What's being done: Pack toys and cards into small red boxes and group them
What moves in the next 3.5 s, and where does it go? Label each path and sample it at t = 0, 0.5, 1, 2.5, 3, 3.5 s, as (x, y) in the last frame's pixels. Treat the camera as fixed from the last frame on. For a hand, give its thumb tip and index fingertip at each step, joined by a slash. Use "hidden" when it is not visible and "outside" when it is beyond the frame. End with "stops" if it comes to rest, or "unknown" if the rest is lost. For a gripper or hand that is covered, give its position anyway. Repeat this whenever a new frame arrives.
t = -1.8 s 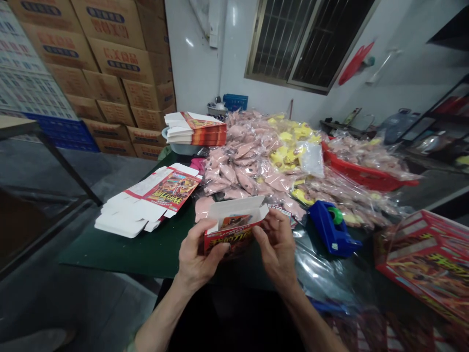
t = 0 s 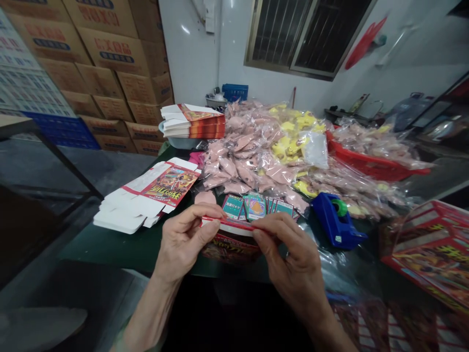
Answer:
small red printed box: (231, 242) (230, 238) (249, 239) (253, 231) stops
left hand: (216, 225)/(218, 219) (209, 226)/(218, 226) (247, 242)/(239, 228) (254, 232)/(251, 225) (252, 233)/(248, 224) (249, 232)/(247, 224)
right hand: (258, 231)/(249, 230) (255, 251)/(250, 230) (270, 240)/(270, 221) (353, 219)/(352, 222) (362, 218)/(357, 219) (350, 232)/(348, 231)

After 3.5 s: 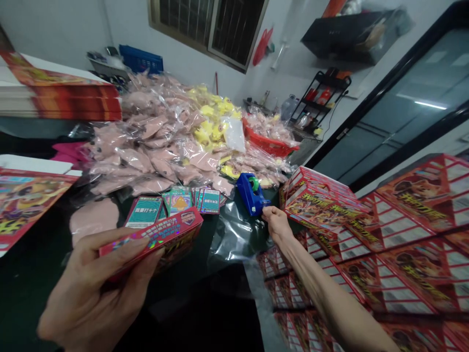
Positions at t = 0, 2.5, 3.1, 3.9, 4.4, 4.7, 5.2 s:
small red printed box: (158, 244) (305, 227) (326, 197) (311, 185) (305, 187) (301, 185) (302, 183)
left hand: (154, 248)/(144, 241) (294, 228)/(322, 213) (317, 188)/(335, 187) (300, 177)/(319, 172) (300, 183)/(322, 178) (294, 184)/(303, 155) (306, 185)/(309, 168)
right hand: (261, 204)/(261, 204) (334, 220)/(336, 218) (351, 220)/(359, 210) (330, 196)/(329, 183) (315, 195)/(326, 171) (307, 186)/(305, 170) (324, 192)/(332, 178)

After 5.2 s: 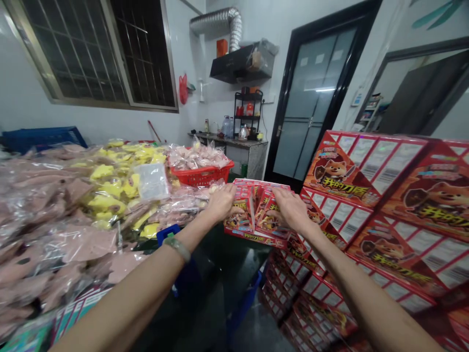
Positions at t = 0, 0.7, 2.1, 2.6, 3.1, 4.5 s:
small red printed box: (240, 211) (242, 214) hidden (248, 218) stops
left hand: (245, 211)/(241, 190) (251, 202)/(251, 192) unknown
right hand: (268, 209)/(268, 189) (255, 202)/(259, 178) unknown

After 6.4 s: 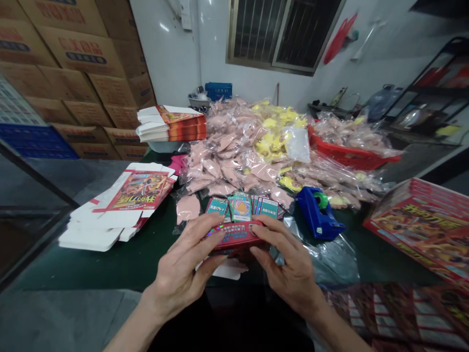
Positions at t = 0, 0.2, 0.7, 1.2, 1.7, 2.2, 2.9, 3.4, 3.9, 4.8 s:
small red printed box: (234, 246) (233, 245) (227, 227) (219, 229) (216, 229) (214, 227) (228, 227) (227, 227) (231, 228) (225, 224)
left hand: (215, 256)/(226, 236) (225, 249)/(221, 228) (223, 230)/(216, 210) (230, 236)/(211, 201) (231, 240)/(218, 207) (224, 233)/(212, 203) (221, 229)/(216, 213) (218, 229)/(213, 218) (221, 226)/(222, 214) (222, 225)/(219, 213)
right hand: (258, 246)/(251, 232) (255, 244)/(259, 223) (357, 226)/(361, 218) (234, 226)/(223, 215) (230, 222)/(222, 227) (229, 226)/(217, 221) (243, 223)/(248, 204) (236, 233)/(263, 204) (271, 227)/(278, 203) unknown

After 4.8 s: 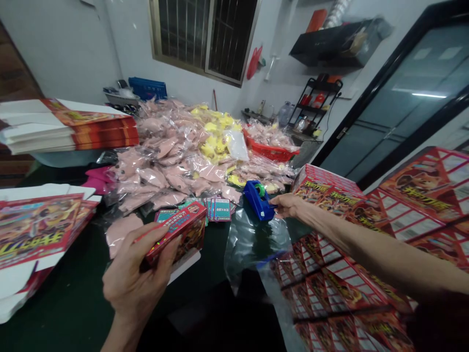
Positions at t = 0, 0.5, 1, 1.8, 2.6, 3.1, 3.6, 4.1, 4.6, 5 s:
small red printed box: (178, 238) (180, 238) (178, 239) (177, 245) (165, 240) (157, 249) (168, 254) (178, 259) (187, 263) (194, 273)
bagged pink and yellow toy: hidden hidden hidden hidden hidden hidden (263, 172) (249, 152) (210, 201) (190, 224)
left hand: (175, 240)/(169, 228) (174, 240)/(167, 229) (173, 237)/(166, 230) (179, 243)/(169, 231) (140, 229)/(135, 216) (165, 262)/(153, 250) unknown

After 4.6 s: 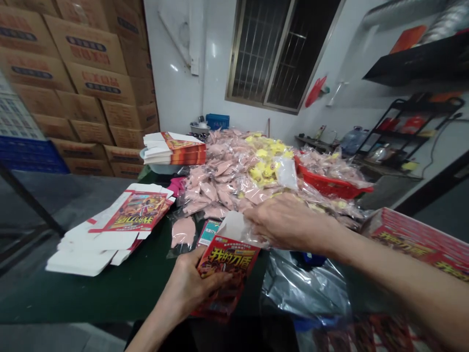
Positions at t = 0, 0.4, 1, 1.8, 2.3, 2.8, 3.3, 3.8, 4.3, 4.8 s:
small red printed box: (226, 274) (230, 286) (224, 272) (186, 261) (180, 267) (145, 268) (136, 276) (137, 280) (143, 281) (199, 272)
bagged pink and yellow toy: (255, 223) (237, 238) (235, 226) hidden hidden hidden hidden hidden hidden hidden
small bunch of teal cards: hidden hidden hidden (256, 227) (261, 234) (257, 228) (219, 231) (214, 237) stops
left hand: (231, 273)/(227, 260) (241, 287)/(238, 274) (230, 275)/(225, 263) (188, 268)/(178, 266) (182, 269)/(168, 276) (149, 267)/(133, 273) (138, 277)/(126, 279) (135, 281)/(125, 282) (144, 280)/(135, 275) (195, 284)/(193, 266)
right hand: (260, 226)/(260, 230) (242, 239)/(232, 241) (244, 222)/(233, 205) (251, 248)/(246, 239) (264, 243)/(263, 248) (266, 230)/(253, 224) (207, 249)/(217, 243) (209, 248)/(211, 256) (216, 238)/(215, 245) (242, 231)/(231, 225)

